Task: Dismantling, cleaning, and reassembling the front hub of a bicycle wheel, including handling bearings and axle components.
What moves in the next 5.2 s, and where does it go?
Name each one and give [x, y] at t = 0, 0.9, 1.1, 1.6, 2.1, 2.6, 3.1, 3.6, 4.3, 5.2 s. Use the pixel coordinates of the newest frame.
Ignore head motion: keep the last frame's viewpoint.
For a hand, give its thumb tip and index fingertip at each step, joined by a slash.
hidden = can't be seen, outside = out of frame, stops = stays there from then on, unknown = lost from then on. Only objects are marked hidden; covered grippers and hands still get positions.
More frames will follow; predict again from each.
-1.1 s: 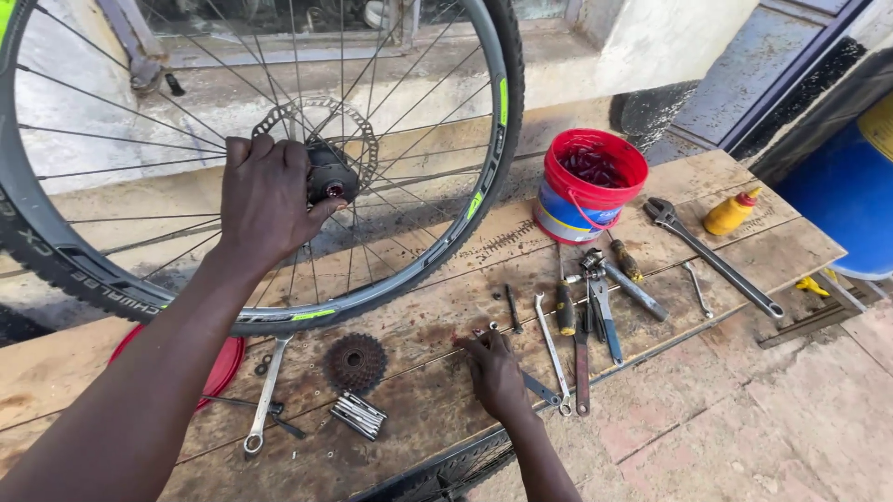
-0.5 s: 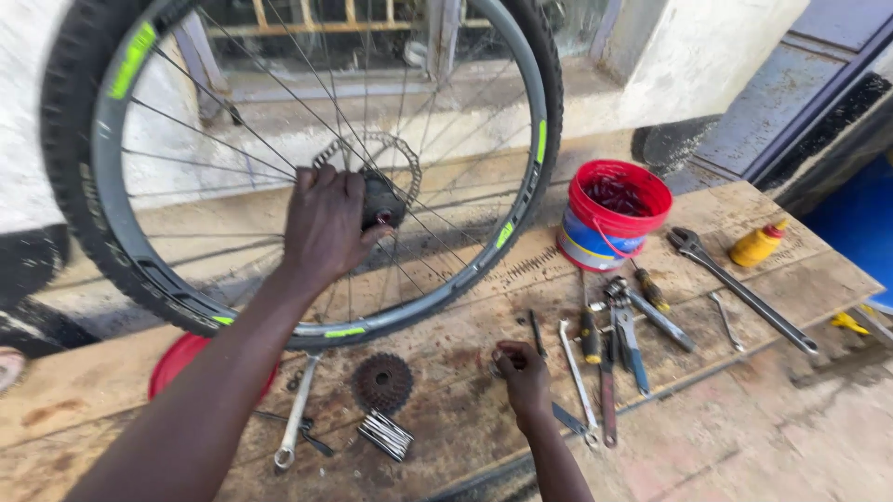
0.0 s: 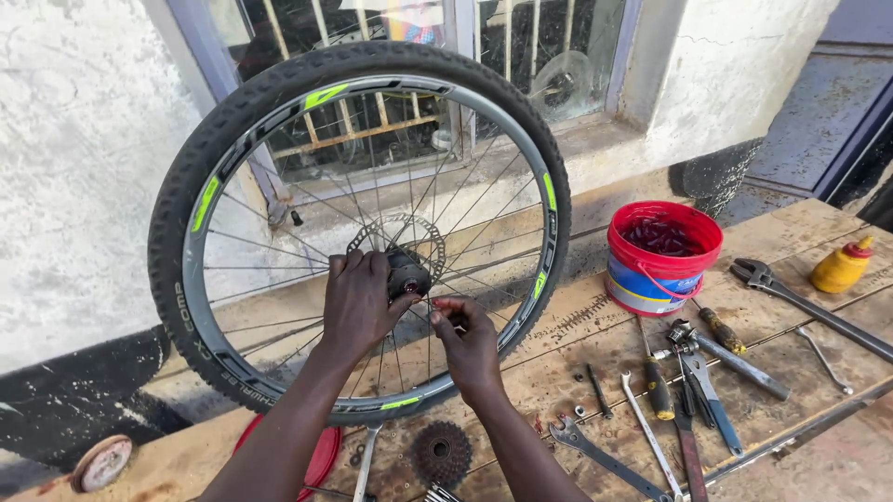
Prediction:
bicycle wheel with black tire and gray-green rim: [380, 254] [382, 253] [381, 253] [379, 254] [380, 252] [377, 254] [395, 250] [421, 239] [448, 228] [456, 229]
left hand: [419, 304]/[383, 277] [402, 309]/[379, 278] [402, 310]/[380, 276] [402, 313]/[377, 279] [403, 305]/[377, 274] [397, 308]/[375, 272] [416, 302]/[394, 260] [445, 292]/[431, 241] [465, 276]/[464, 228] [479, 271]/[476, 222]
right hand: [436, 315]/[437, 303] [420, 324]/[413, 282] [410, 322]/[408, 280] [423, 324]/[410, 290] [406, 327]/[407, 280] [403, 335]/[406, 287] [572, 264]/[571, 252] [622, 258]/[620, 246] [639, 228]/[650, 209] [636, 231]/[625, 211]

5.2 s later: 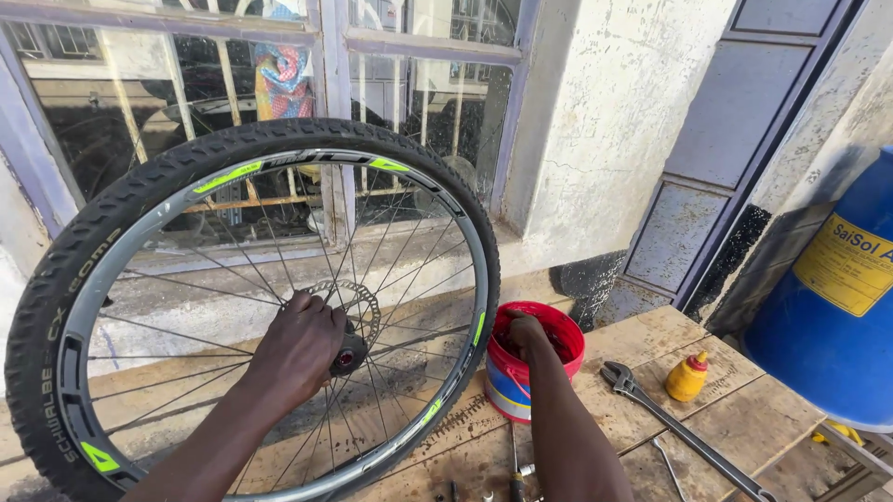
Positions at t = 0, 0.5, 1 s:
bicycle wheel with black tire and gray-green rim: [304, 329] [276, 336] [203, 355]
left hand: [326, 379]/[329, 323] [281, 384]/[280, 331] [222, 419]/[195, 357]
right hand: [514, 333]/[507, 311] [419, 349]/[411, 324] outside

